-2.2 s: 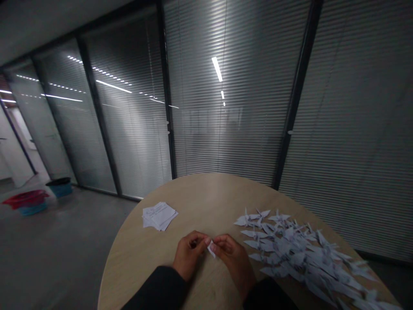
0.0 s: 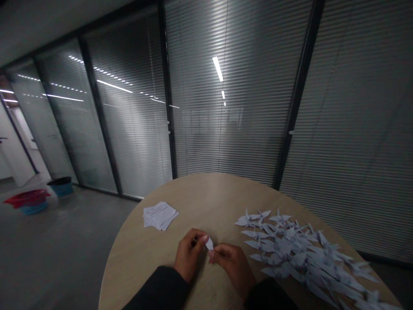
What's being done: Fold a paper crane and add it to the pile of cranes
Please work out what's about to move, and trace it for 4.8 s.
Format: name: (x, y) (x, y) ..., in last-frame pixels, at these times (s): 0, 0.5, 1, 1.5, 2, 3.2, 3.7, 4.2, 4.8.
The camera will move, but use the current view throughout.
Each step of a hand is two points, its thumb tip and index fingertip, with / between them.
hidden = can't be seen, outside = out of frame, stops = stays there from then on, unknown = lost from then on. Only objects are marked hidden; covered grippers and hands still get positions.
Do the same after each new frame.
right hand: (210, 251)/(210, 261) (209, 249)/(210, 257) (209, 250)/(210, 260) (209, 251)/(211, 263) (209, 251)/(209, 260) (209, 251)/(207, 258) (209, 252)/(206, 257) (212, 256)/(208, 243) (211, 258)/(206, 250)

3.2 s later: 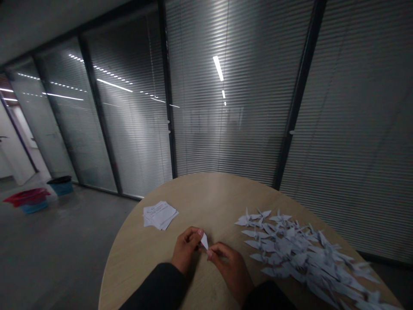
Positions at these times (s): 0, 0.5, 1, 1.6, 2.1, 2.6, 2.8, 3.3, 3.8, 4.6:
white paper crane: (205, 242) (202, 242) (205, 244) (205, 247) stops
right hand: (208, 250)/(207, 258) (208, 252)/(206, 256) (212, 255)/(207, 243) (211, 258)/(206, 249) (210, 259)/(207, 250) (210, 259)/(207, 251) (209, 258)/(208, 252) (210, 260)/(207, 254) (209, 256)/(206, 252) (208, 252)/(206, 254)

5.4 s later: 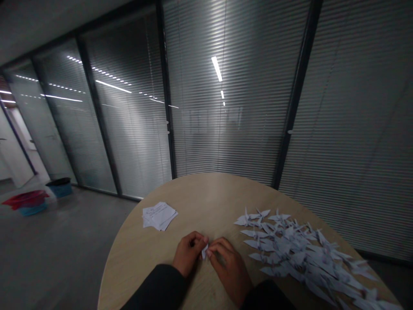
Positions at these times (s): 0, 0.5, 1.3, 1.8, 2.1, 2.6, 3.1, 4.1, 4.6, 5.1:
white paper crane: (205, 251) (204, 251) (204, 251) (204, 252) (206, 249) (209, 247) (215, 251) (212, 245) (213, 243) (216, 241)
left hand: (209, 236)/(205, 245) (209, 236)/(205, 246) (209, 236)/(204, 247) (209, 236)/(203, 247) (209, 234)/(207, 245) (211, 238)/(214, 246) (218, 248)/(219, 260) (217, 245)/(215, 249) (211, 239)/(212, 242) (217, 248)/(213, 238)
right hand: (210, 251)/(206, 255) (207, 256)/(204, 255) (208, 256)/(204, 256) (209, 257)/(205, 259) (213, 252)/(209, 252) (218, 243)/(217, 245) (222, 243)/(222, 244) (220, 241)/(218, 243) (216, 246)/(218, 237) (218, 240)/(219, 244)

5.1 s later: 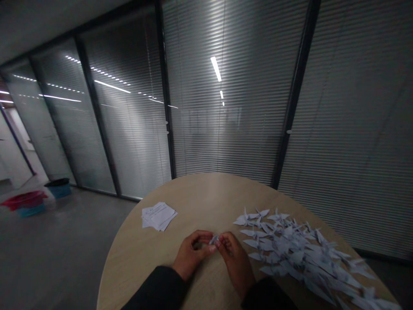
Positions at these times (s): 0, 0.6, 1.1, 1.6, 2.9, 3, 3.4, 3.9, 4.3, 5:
white paper crane: (215, 240) (214, 240) (210, 245) (211, 243) (207, 241) (207, 241) (206, 242) (206, 240) stops
left hand: (216, 247)/(212, 238) (211, 239)/(211, 243) (208, 239)/(207, 243) (214, 246)/(208, 240) (205, 232)/(201, 238) (204, 231)/(200, 237) (203, 231)/(199, 237) (202, 232)/(199, 239) (203, 232)/(200, 236) (199, 231)/(197, 234)
right hand: (217, 240)/(218, 243) (216, 241)/(218, 245) (211, 246)/(213, 249) (212, 244)/(212, 247) (211, 244)/(213, 248) (211, 245)/(212, 248) (210, 246)/(209, 250) (210, 245)/(208, 246) (209, 244)/(208, 245) (212, 241)/(209, 244)

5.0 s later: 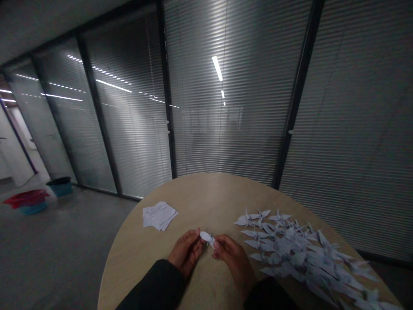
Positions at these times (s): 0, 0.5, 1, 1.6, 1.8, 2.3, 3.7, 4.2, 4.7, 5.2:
white paper crane: (208, 239) (208, 238) (211, 236) (211, 236) (209, 239) (205, 247) (209, 257) (209, 256) (209, 255) (209, 251)
left hand: (200, 231)/(199, 234) (204, 235)/(202, 236) (200, 234)/(202, 234) (212, 241)/(206, 228) (209, 239)/(206, 232) (208, 237)/(207, 240) (217, 249)/(212, 253) (216, 248)/(212, 252) (216, 245)/(214, 251) (214, 241)/(211, 247)
right hand: (213, 241)/(211, 244) (215, 241)/(211, 243) (219, 239)/(218, 234) (217, 243)/(219, 236) (212, 248)/(217, 239) (211, 247)/(211, 245) (217, 247)/(210, 240) (217, 245)/(213, 246) (217, 246)/(214, 247) (216, 243)/(214, 243)

